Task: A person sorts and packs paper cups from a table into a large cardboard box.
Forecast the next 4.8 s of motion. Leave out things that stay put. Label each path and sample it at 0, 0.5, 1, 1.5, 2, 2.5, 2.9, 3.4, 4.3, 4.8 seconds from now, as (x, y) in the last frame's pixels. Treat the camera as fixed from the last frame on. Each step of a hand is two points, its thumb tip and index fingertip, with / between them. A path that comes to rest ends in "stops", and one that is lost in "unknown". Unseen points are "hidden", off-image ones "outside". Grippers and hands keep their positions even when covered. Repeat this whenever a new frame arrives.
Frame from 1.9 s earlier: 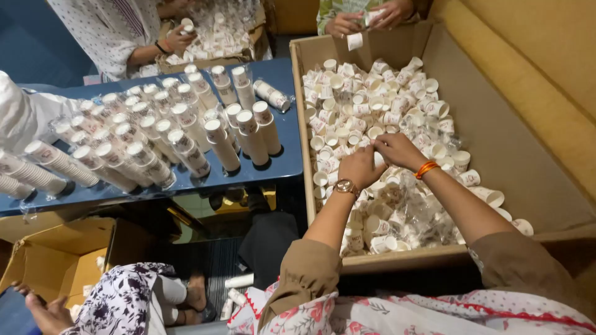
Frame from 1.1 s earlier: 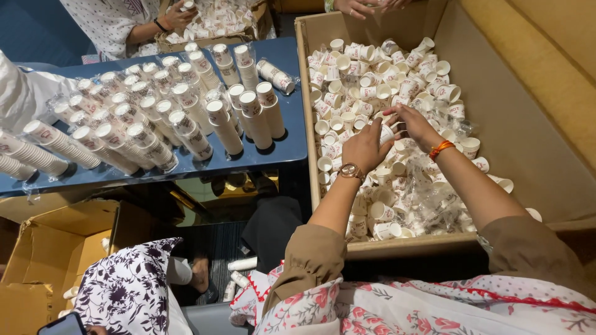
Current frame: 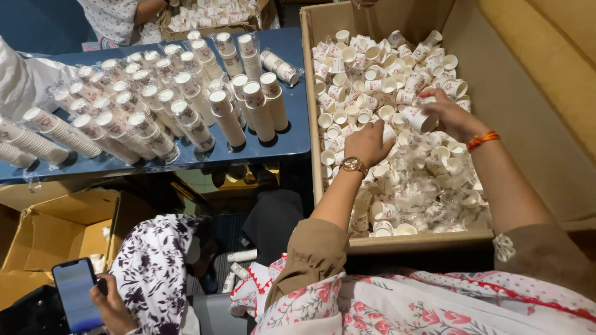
white printed paper cups: (419, 118) (401, 121) (395, 116) hidden hidden hidden hidden hidden hidden hidden
right hand: (422, 108)/(421, 97) (405, 108)/(399, 105) (399, 108)/(393, 105) (389, 114)/(382, 117) (392, 110)/(384, 108) (364, 192)/(356, 176) (371, 208)/(352, 198) (366, 213)/(347, 195) (386, 215)/(371, 208) (386, 174)/(388, 170)

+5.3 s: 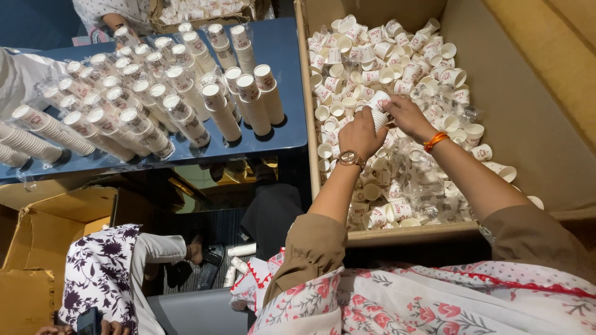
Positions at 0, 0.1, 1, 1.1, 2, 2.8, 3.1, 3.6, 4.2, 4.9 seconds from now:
right hand: (384, 101)/(381, 109) (383, 101)/(379, 107) (380, 109)/(376, 120) (380, 110)/(378, 122) (363, 215)/(350, 204) (377, 227)/(372, 218) (371, 230)/(359, 220) (363, 229)/(361, 230) (356, 233)/(329, 214) (384, 216)/(374, 215)

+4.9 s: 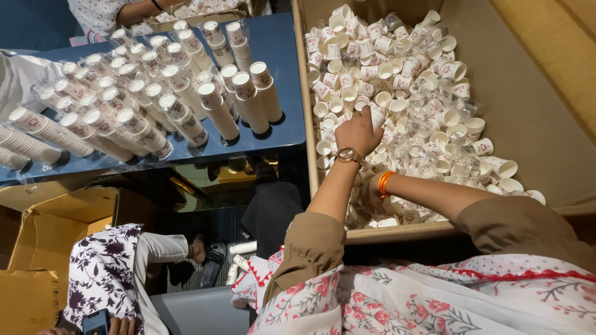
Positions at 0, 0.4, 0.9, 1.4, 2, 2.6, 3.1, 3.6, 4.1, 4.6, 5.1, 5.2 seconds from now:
white printed paper cup: hidden hidden hidden hidden hidden (402, 125) (385, 102) (380, 109) hidden hidden hidden hidden
right hand: (386, 213)/(376, 212) (382, 202)/(365, 196) (389, 200)/(370, 195) (386, 202)/(371, 195) (385, 198)/(384, 194) (403, 129)/(410, 123) (386, 105)/(390, 104) (378, 106)/(380, 115) (372, 160)/(373, 150) (375, 199)/(356, 186) (380, 190)/(363, 182) (381, 189)/(365, 183)

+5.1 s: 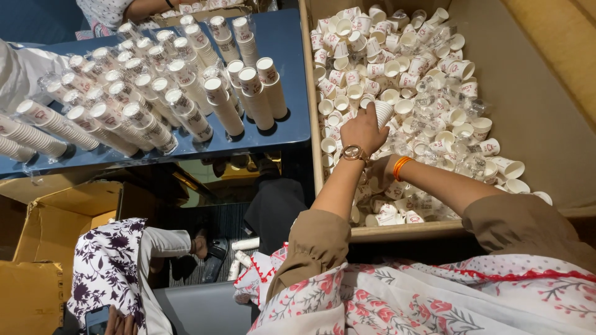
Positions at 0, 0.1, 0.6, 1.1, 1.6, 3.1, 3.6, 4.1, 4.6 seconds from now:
right hand: (384, 189)/(367, 180) (386, 188)/(370, 181) (383, 180)/(369, 164) (385, 178)/(378, 165) (382, 181)/(384, 172) (401, 93)/(395, 86) (408, 84)/(403, 80) (401, 87)/(393, 91) (395, 92)/(388, 97)

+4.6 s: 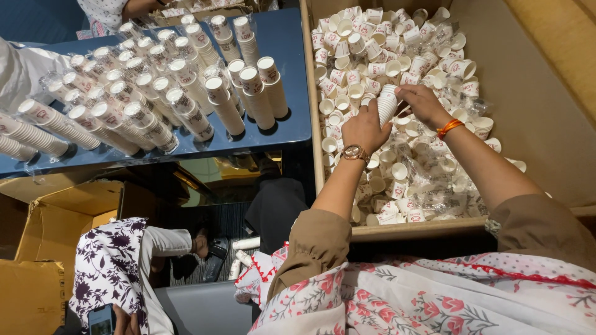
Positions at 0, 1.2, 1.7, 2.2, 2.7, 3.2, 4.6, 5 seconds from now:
white printed paper cup: hidden hidden hidden hidden hidden (418, 89) (394, 110) hidden
left hand: (390, 125)/(373, 103) (390, 127)/(368, 95) (389, 126)/(368, 95) (388, 124)/(368, 96) (390, 126)/(369, 96) (389, 127)/(371, 96) (387, 136)/(386, 97) (386, 125)/(374, 90)
right hand: (397, 90)/(389, 95) (370, 155)/(370, 151) (389, 185)/(380, 174) (404, 179)/(397, 176) (398, 141)/(391, 147) (426, 83)/(426, 77) (393, 109)/(386, 112) (378, 175)/(381, 172)

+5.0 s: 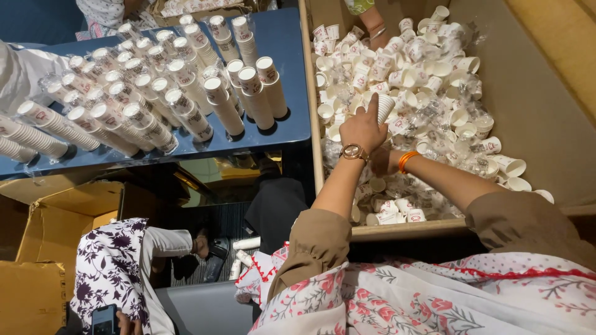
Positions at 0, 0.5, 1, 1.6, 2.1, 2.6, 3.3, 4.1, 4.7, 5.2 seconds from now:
stack of nested paper cups: (382, 112) (382, 111) (382, 110) (383, 110) (382, 110) (380, 110) (387, 110) (385, 112) (384, 103) (405, 104)
white printed paper cup: hidden hidden hidden hidden hidden (417, 81) (395, 95) (391, 98) hidden hidden
left hand: (385, 126)/(373, 91) (386, 127)/(372, 93) (385, 126)/(372, 92) (387, 126)/(373, 92) (386, 126)/(372, 91) (386, 125)/(370, 90) (393, 128)/(383, 90) (392, 127)/(375, 88) (385, 127)/(373, 81) (527, 243)/(529, 194)
right hand: (378, 175)/(380, 173) (377, 182)/(368, 171) (386, 186)/(362, 179) (382, 196)/(368, 184) (384, 196)/(372, 185) (405, 104)/(411, 77) (393, 91)/(389, 91) (387, 97)/(386, 95) (371, 109)/(384, 86) (395, 100)/(420, 68)

